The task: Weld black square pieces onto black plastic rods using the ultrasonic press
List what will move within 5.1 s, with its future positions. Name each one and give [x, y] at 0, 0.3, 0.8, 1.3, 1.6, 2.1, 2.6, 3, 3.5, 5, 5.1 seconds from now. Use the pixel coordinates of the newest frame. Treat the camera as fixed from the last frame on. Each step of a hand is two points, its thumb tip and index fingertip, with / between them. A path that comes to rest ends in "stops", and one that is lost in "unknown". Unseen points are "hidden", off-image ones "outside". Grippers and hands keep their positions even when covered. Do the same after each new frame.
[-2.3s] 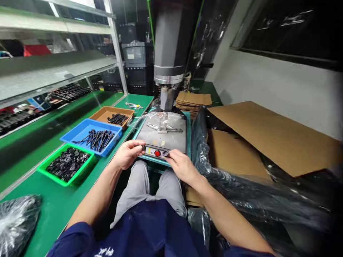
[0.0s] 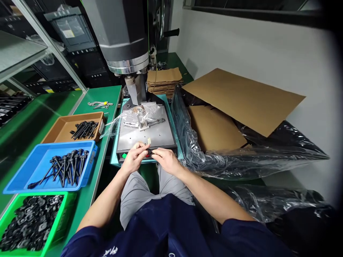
black plastic rod: [151, 153] [150, 152] [151, 150] [145, 136] [141, 127] [140, 111] [138, 113] [139, 114] stops
clear plastic film: [140, 115] [140, 115] [140, 115] [133, 118] [122, 114] [118, 112] [121, 112] [135, 118] [140, 118] stops
left hand: [147, 152]/[151, 145] [148, 152]/[148, 145] [149, 150]/[150, 145] [119, 122]/[124, 123] [119, 109]/[120, 108] [126, 107]/[119, 100] [129, 106]/[121, 100] [137, 115]/[128, 106] [127, 123]/[122, 118] [118, 150]/[111, 145] [123, 155]/[117, 149]
right hand: [152, 155]/[153, 159] [152, 153]/[151, 155] [152, 152]/[150, 154] [141, 133]/[142, 133] [136, 119]/[135, 116] [138, 109]/[139, 106] [137, 108]/[137, 108] [152, 104]/[151, 103] [157, 115]/[156, 114] [171, 147]/[175, 140] [171, 150]/[176, 141]

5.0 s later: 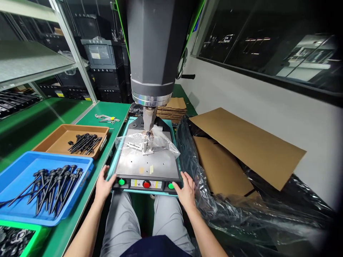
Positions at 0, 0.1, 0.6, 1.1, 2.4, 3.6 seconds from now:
black plastic rod: [149, 141] [149, 141] [149, 141] [149, 141] [148, 140] [137, 168]
black square piece: hidden hidden hidden hidden [148, 133] [141, 157]
clear plastic film: [147, 142] [147, 142] [147, 142] [147, 142] [137, 139] [144, 144]
left hand: [117, 172]/[109, 165] [120, 180]/[114, 171] [122, 182]/[116, 171] unknown
right hand: [174, 181]/[179, 172] [174, 184]/[180, 173] [173, 186]/[180, 173] [173, 186]/[180, 174] [147, 136]/[147, 131] [136, 165]/[139, 155]

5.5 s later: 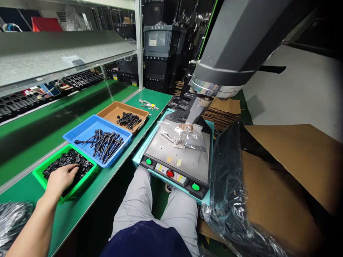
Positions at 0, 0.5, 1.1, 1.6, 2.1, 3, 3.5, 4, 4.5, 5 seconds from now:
clear plastic film: [182, 135] [182, 135] [182, 135] [182, 135] [182, 135] [177, 126] [183, 124] [184, 128] [182, 126] [182, 131]
black plastic rod: hidden hidden [179, 185] [174, 178] [175, 177] [195, 141] [193, 144] [189, 131] stops
black square piece: hidden [141, 166] [168, 167] [172, 175] [173, 175] [195, 137] [194, 133] [191, 126] stops
left hand: [78, 168]/[77, 167] [141, 168]/[142, 166] [167, 169]/[166, 165] [170, 175]/[168, 171] [171, 177]/[169, 172] [172, 124]/[169, 118] [179, 124]/[172, 114] [173, 116]/[176, 117] [173, 115]/[176, 116] [177, 124]/[171, 118]

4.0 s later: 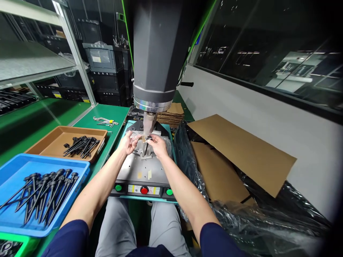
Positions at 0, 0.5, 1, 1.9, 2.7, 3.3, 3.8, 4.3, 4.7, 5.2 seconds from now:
left hand: [131, 132]/[135, 132] [130, 131]/[134, 131] [136, 139]/[130, 134] [138, 141]/[132, 137] [115, 177]/[107, 169] [118, 185]/[113, 176] [118, 184]/[113, 176] [120, 142]/[120, 136] [133, 138]/[133, 136] [131, 138]/[124, 136]
right hand: [148, 140]/[148, 136] [147, 137]/[146, 136] [158, 141]/[155, 137] [163, 141]/[157, 144] [171, 184]/[175, 177] [170, 191]/[178, 179] [170, 191]/[178, 180] [169, 185]/[170, 179] [164, 186]/[164, 181] [161, 161]/[158, 161]

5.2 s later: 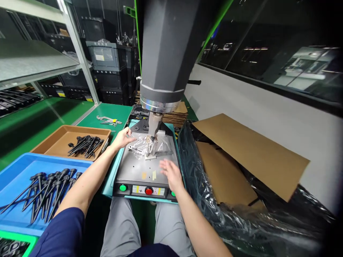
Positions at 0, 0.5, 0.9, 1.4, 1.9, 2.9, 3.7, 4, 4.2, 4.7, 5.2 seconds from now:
clear plastic film: [148, 146] [152, 142] [153, 140] [153, 145] [151, 147] [150, 146] [147, 148] stops
black plastic rod: [152, 146] [152, 146] [152, 146] [152, 146] [152, 146] [160, 172] [147, 189] [143, 192] [139, 190] [133, 192] [135, 194]
black square piece: [152, 138] [152, 138] [152, 138] [152, 138] [152, 138] [158, 170] [147, 173] [143, 174] [139, 174] [135, 175] [139, 177]
left hand: [136, 138]/[128, 136] [137, 137]/[134, 138] [132, 136]/[132, 136] [134, 144]/[133, 147] [140, 135]/[140, 138] [136, 145]/[139, 148] [150, 201]/[150, 199] [146, 207]/[148, 202] [143, 208]/[143, 201] [138, 209]/[137, 201] [139, 210]/[138, 203]
right hand: [167, 162]/[163, 162] [173, 131]/[174, 134] [177, 132]/[179, 133] [177, 135]/[178, 137] [157, 153]/[157, 144] [156, 175]/[158, 168] [143, 185]/[145, 176] [138, 186]/[144, 179] [135, 187]/[141, 179] [129, 189]/[134, 182] [131, 183]/[135, 182]

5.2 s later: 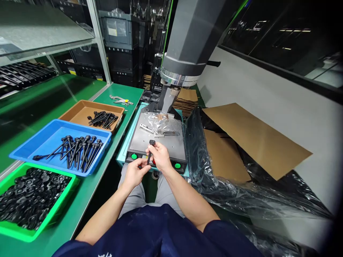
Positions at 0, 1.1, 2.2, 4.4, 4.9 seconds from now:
black plastic rod: [150, 153] [144, 150] [94, 149] hidden hidden
black square piece: [152, 143] [144, 137] [96, 133] hidden hidden
black square piece: hidden hidden hidden [75, 181] [114, 160]
left hand: [151, 166]/[150, 163] [148, 168]/[146, 165] [100, 164]/[99, 161] [76, 182]/[74, 179] [114, 162]/[113, 158]
right hand: [147, 145]/[149, 146] [143, 158]/[142, 152] [151, 159]/[148, 157] unknown

